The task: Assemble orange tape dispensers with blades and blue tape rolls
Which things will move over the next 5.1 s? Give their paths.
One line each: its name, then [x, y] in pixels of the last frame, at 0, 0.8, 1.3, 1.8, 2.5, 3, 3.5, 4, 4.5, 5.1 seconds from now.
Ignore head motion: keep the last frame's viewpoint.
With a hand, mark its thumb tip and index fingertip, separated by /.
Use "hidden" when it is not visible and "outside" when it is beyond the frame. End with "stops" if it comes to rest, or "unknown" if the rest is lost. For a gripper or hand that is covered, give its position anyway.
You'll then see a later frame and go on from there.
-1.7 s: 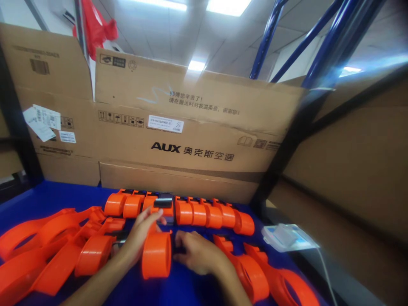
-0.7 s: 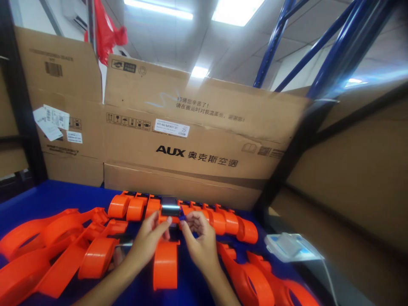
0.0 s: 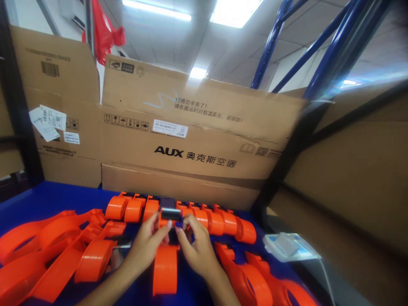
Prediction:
orange tape dispenser: [166, 257] [172, 273] [160, 258] [153, 247] [165, 256] [181, 238] [182, 238] [172, 227] [163, 219] [169, 212]
small blue side cover: [180, 224] [175, 230] [163, 214] [146, 202] [160, 211] [162, 214] [163, 216] [158, 224] [159, 223] [161, 222]
dark blue plastic plate: hidden hidden hidden hidden [179, 221] [186, 213] [182, 218] [183, 222] [176, 224] [184, 220]
left hand: [172, 221]/[170, 221] [182, 238]/[182, 216] [164, 211]/[173, 217] [149, 200]/[161, 210] [164, 211]/[176, 206] [165, 215]/[164, 207] [166, 217]/[162, 204] [163, 223]/[160, 201] [166, 218]/[161, 204] [167, 223]/[163, 198]
right hand: [179, 226]/[183, 233] [184, 224]/[184, 217] [187, 215]/[181, 220] [164, 249]/[165, 242] [181, 218]/[178, 209] [186, 220]/[185, 206] [182, 225]/[181, 210] [179, 235]/[182, 207] [177, 235]/[179, 209] [181, 230]/[189, 203]

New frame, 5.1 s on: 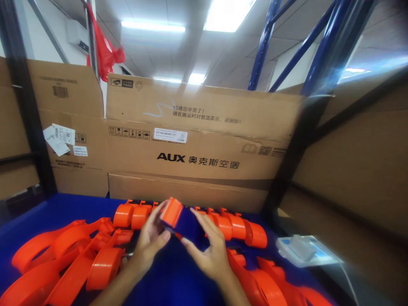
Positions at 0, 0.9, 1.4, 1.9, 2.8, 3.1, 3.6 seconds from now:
orange tape dispenser: [171, 218] [135, 210] [102, 200] [103, 210] stops
orange tape dispenser: [106, 263] [106, 263] [106, 263] [106, 263] [106, 263] [102, 280] [124, 258]
small blue side cover: [166, 228] [146, 178] hidden hidden hidden hidden hidden
dark blue plastic plate: [189, 225] [151, 195] hidden hidden hidden hidden hidden
left hand: [171, 229]/[167, 204] [132, 205]/[132, 193] [109, 200]/[105, 191] [113, 198]/[105, 198] outside/[126, 245] outside/[119, 260] [105, 287]/[140, 244]
right hand: [186, 236]/[192, 208] [212, 218]/[195, 213] [209, 218]/[194, 218] [204, 219]/[191, 222] [200, 223]/[186, 226] [198, 224]/[185, 229] [193, 224]/[183, 226]

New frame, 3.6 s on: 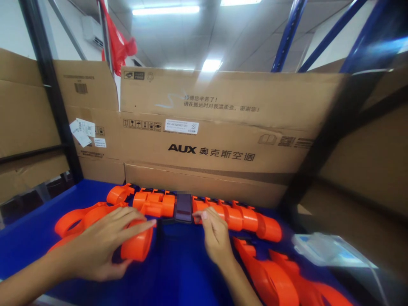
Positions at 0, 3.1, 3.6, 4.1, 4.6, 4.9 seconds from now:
orange tape dispenser: [140, 235] [156, 204] [161, 208] [166, 212] [170, 216] [168, 220]
metal cutter blade: hidden [157, 235] [157, 235] [155, 248] [174, 230] [184, 221]
left hand: [125, 256]/[154, 225] [155, 182]/[161, 194] unknown
right hand: [203, 212]/[193, 213] [166, 248]/[160, 245] outside/[136, 272] [147, 271]/[150, 241] [172, 252]/[167, 253] [187, 224]/[185, 229]

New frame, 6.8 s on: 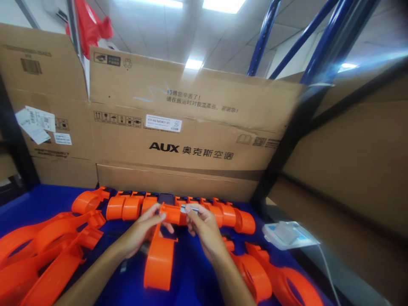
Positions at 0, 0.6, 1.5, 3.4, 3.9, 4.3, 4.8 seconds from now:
orange tape dispenser: [161, 252] [163, 254] [164, 241] [136, 226] [144, 232] [150, 238] [158, 245]
metal cutter blade: [189, 209] [190, 210] [182, 200] [147, 186] [153, 191] [158, 195] [164, 200]
black blade cover strip: hidden hidden hidden [160, 230] [164, 234] [167, 238] [180, 207]
left hand: [166, 212]/[168, 211] [167, 213]/[168, 210] [163, 207]/[160, 204] [141, 191]/[143, 202] unknown
right hand: [187, 206]/[184, 209] [185, 208]/[184, 209] [193, 204]/[190, 201] [167, 240]/[161, 233] [168, 239]/[166, 236] [168, 241]/[168, 238] [183, 214]/[184, 204]

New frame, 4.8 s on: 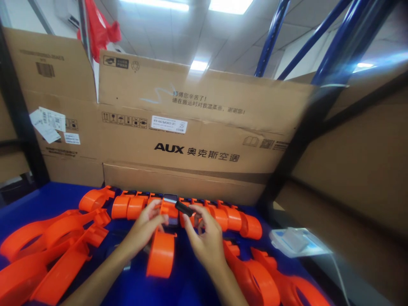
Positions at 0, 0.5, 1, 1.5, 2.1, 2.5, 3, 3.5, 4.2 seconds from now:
orange tape dispenser: [162, 246] [166, 252] [163, 256] [156, 249] [156, 248] [156, 249] [157, 249] [158, 251] [165, 255]
black blade cover strip: [184, 208] [177, 210] [174, 212] [167, 204] [167, 203] [167, 204] [168, 204] [168, 205] [170, 209]
left hand: [169, 212]/[167, 202] [175, 221]/[174, 206] [175, 221]/[171, 207] [168, 211]/[165, 204] [168, 210]/[164, 204] [168, 211]/[163, 207] [167, 210]/[164, 204] [169, 211]/[165, 202] [174, 215]/[169, 208]
right hand: [187, 215]/[188, 206] [186, 217]/[182, 206] [182, 219]/[179, 205] [189, 277]/[200, 282] [192, 244]/[189, 246] [188, 271]/[189, 252] [195, 270]/[189, 251] [190, 259]/[191, 243] [187, 214]/[190, 218]

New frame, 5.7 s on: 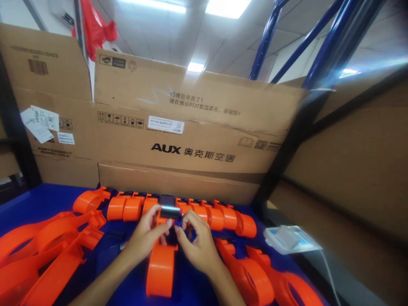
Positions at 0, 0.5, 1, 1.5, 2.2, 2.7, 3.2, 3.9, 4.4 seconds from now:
orange tape dispenser: [162, 258] [164, 260] [167, 260] [168, 262] [176, 268] [164, 261] [148, 237] [170, 242] [162, 247]
small blue side cover: [179, 223] [179, 223] [179, 223] [178, 221] [176, 222] [165, 215] [136, 198] [154, 207] [155, 210]
left hand: [172, 220]/[169, 211] [174, 221]/[171, 210] [175, 222]/[173, 210] [175, 225]/[173, 211] [178, 230]/[180, 212] [164, 211]/[170, 212] [138, 193]/[147, 203] [153, 202]/[169, 203] [155, 206]/[163, 202]
right hand: [178, 224]/[185, 232] [179, 225]/[186, 233] [179, 226]/[187, 232] [179, 228]/[186, 232] [183, 218]/[186, 205] [186, 211]/[184, 218] [179, 245]/[183, 253] [182, 216]/[181, 221] [175, 226]/[173, 208]

